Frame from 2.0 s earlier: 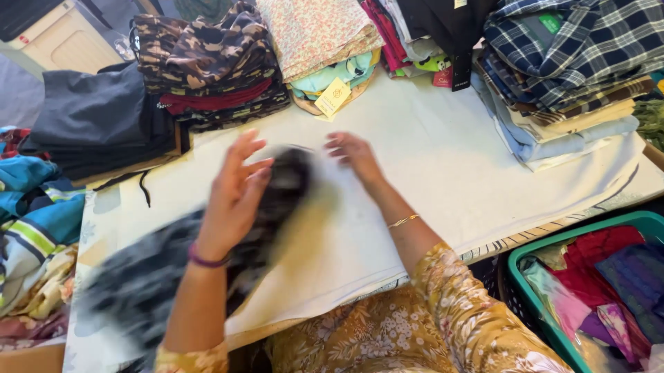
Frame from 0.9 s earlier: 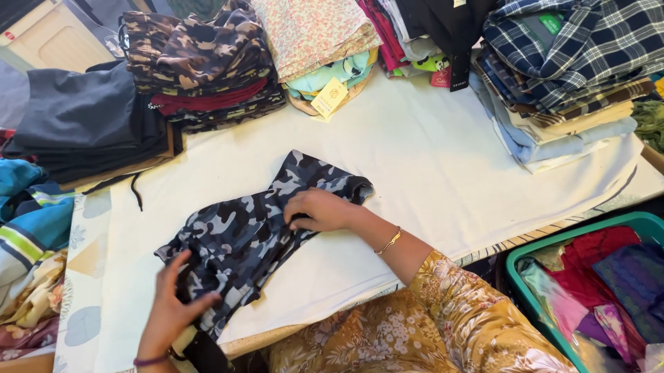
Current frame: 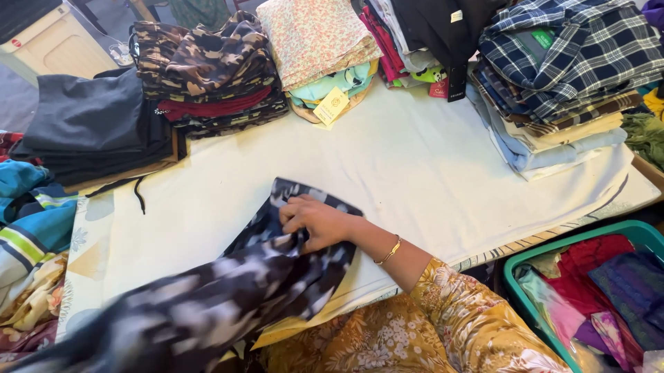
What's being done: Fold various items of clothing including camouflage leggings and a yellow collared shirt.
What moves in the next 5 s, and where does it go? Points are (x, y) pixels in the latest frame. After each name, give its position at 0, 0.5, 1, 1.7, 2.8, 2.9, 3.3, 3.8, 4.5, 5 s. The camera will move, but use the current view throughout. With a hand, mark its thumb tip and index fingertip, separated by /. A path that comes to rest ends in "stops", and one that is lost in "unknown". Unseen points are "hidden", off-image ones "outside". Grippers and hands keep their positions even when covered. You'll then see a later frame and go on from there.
blue-gray camouflage leggings: (213, 295) (247, 321) (225, 144) (290, 191) (268, 219) (251, 212) (248, 207) (253, 200) (258, 213) (258, 220)
right hand: (307, 256)/(288, 239) (298, 289)/(275, 267) (396, 114)/(393, 92) (381, 157)/(385, 154) (388, 147)/(383, 126) (392, 148)/(384, 127) (435, 138)/(442, 136) (444, 133)/(467, 120) (455, 146)/(472, 139) (458, 131)/(469, 131)

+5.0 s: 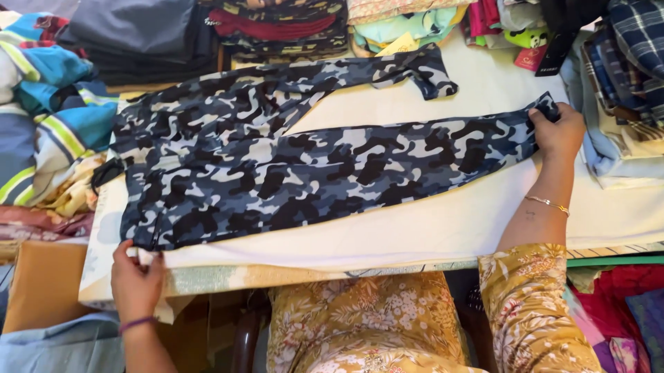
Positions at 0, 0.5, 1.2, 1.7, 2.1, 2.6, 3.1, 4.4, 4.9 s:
blue-gray camouflage leggings: (285, 166) (290, 170) (289, 171) (288, 165) (283, 156) (286, 144) (283, 157) (279, 144) (279, 144)
left hand: (160, 256)/(129, 241) (187, 272)/(184, 247) (205, 293)/(209, 262) (101, 253)/(95, 256) (140, 150)/(96, 162) (105, 135)/(77, 128) (240, 100)/(235, 98) (341, 152)/(334, 125) (350, 154)/(339, 121)
right hand: (531, 110)/(544, 112) (535, 108)/(550, 108) (536, 109)/(552, 110) (538, 117)/(550, 115) (532, 120)/(551, 116) (534, 120)/(547, 120) (534, 111)/(547, 116) (393, 149)/(393, 118) (500, 106)/(525, 87)

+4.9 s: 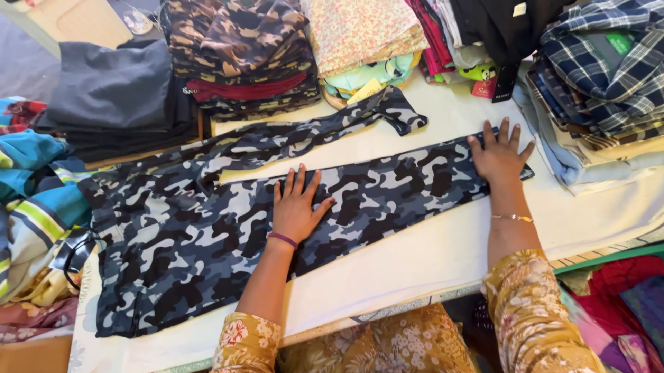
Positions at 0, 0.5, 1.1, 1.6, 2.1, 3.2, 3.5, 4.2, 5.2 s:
left hand: (333, 200)/(318, 171) (335, 207)/(319, 176) (339, 205)/(323, 172) (299, 198)/(266, 168) (323, 250)/(315, 186) (330, 212)/(311, 176) (286, 199)/(259, 172) (312, 214)/(284, 174) (176, 257)/(142, 244)
right hand: (462, 139)/(480, 120) (389, 173)/(389, 147) (381, 189)/(378, 156) (424, 151)/(441, 121) (437, 152)/(450, 128) (381, 183)/(381, 152) (409, 159)/(413, 133) (393, 181)/(386, 153) (369, 197)/(361, 168)

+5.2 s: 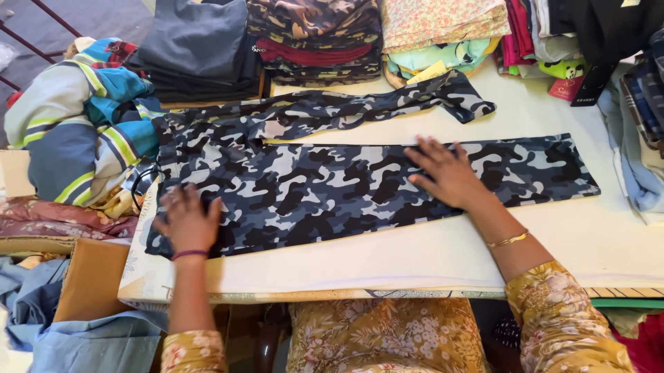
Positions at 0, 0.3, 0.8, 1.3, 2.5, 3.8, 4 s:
blue-gray camouflage leggings: (316, 176) (316, 176) (324, 165) (315, 178) (308, 176) (335, 187) (328, 201)
left hand: (223, 200)/(198, 183) (304, 151)/(292, 129) (284, 105)/(281, 97) (277, 156)/(273, 152) (233, 138)/(232, 138) (330, 220)/(329, 195) (329, 186)/(326, 162)
right hand: (411, 178)/(409, 149) (423, 176)/(420, 146) (454, 154)/(462, 135) (423, 165)/(425, 145) (407, 138)/(401, 126) (545, 163)/(557, 145) (543, 170)/(561, 158)

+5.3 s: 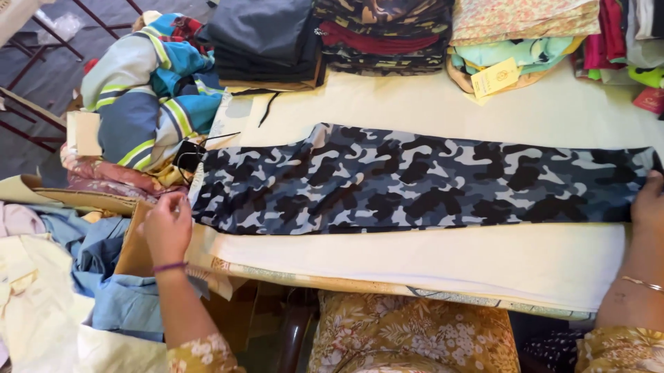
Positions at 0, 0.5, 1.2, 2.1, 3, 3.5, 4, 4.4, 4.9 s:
blue-gray camouflage leggings: (399, 184) (399, 183) (394, 171) (404, 169) (393, 167) (390, 166) (338, 167) (326, 167) (322, 163)
left hand: (187, 201)/(185, 198) (211, 168)/(197, 174) (180, 112)/(162, 112) (313, 114)/(308, 103) (388, 203)/(388, 200) (401, 152)/(398, 136) (347, 123)/(366, 135) (320, 145)/(320, 136) (298, 143)/(289, 141)
right hand: (651, 176)/(654, 176) (633, 175)/(648, 174) (635, 174)/(653, 179) (650, 168)/(661, 174) (631, 176)/(654, 162) (631, 172)/(653, 159) (441, 127)/(462, 72) (477, 141)/(474, 132) (427, 156)/(438, 154)

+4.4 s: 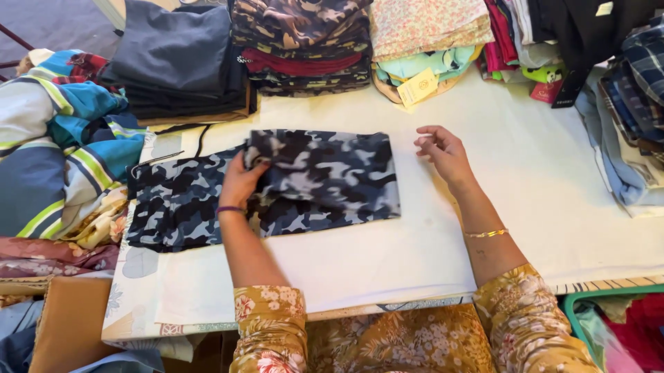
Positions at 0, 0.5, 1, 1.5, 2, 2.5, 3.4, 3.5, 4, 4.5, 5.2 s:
blue-gray camouflage leggings: (280, 189) (277, 185) (350, 178) (351, 175) (351, 175) (351, 173) (388, 174) (374, 177) (334, 172) (319, 178) (406, 175)
left hand: (271, 167)/(270, 157) (247, 168)/(236, 167) (325, 170)/(317, 144) (333, 176)/(333, 164) (335, 172)/(329, 158) (334, 173)/(332, 152) (347, 152)/(341, 140) (337, 144)/(339, 138) (298, 157)/(300, 145) (273, 171)/(264, 173) (345, 178)/(323, 139)
right hand: (421, 145)/(416, 137) (379, 164)/(389, 161) (467, 140)/(478, 126) (427, 149)/(440, 126) (410, 156)/(419, 130) (461, 142)/(481, 132) (502, 130)/(503, 113) (463, 134)/(475, 99) (450, 127)/(449, 117) (374, 174)/(382, 144) (457, 166)/(468, 133)

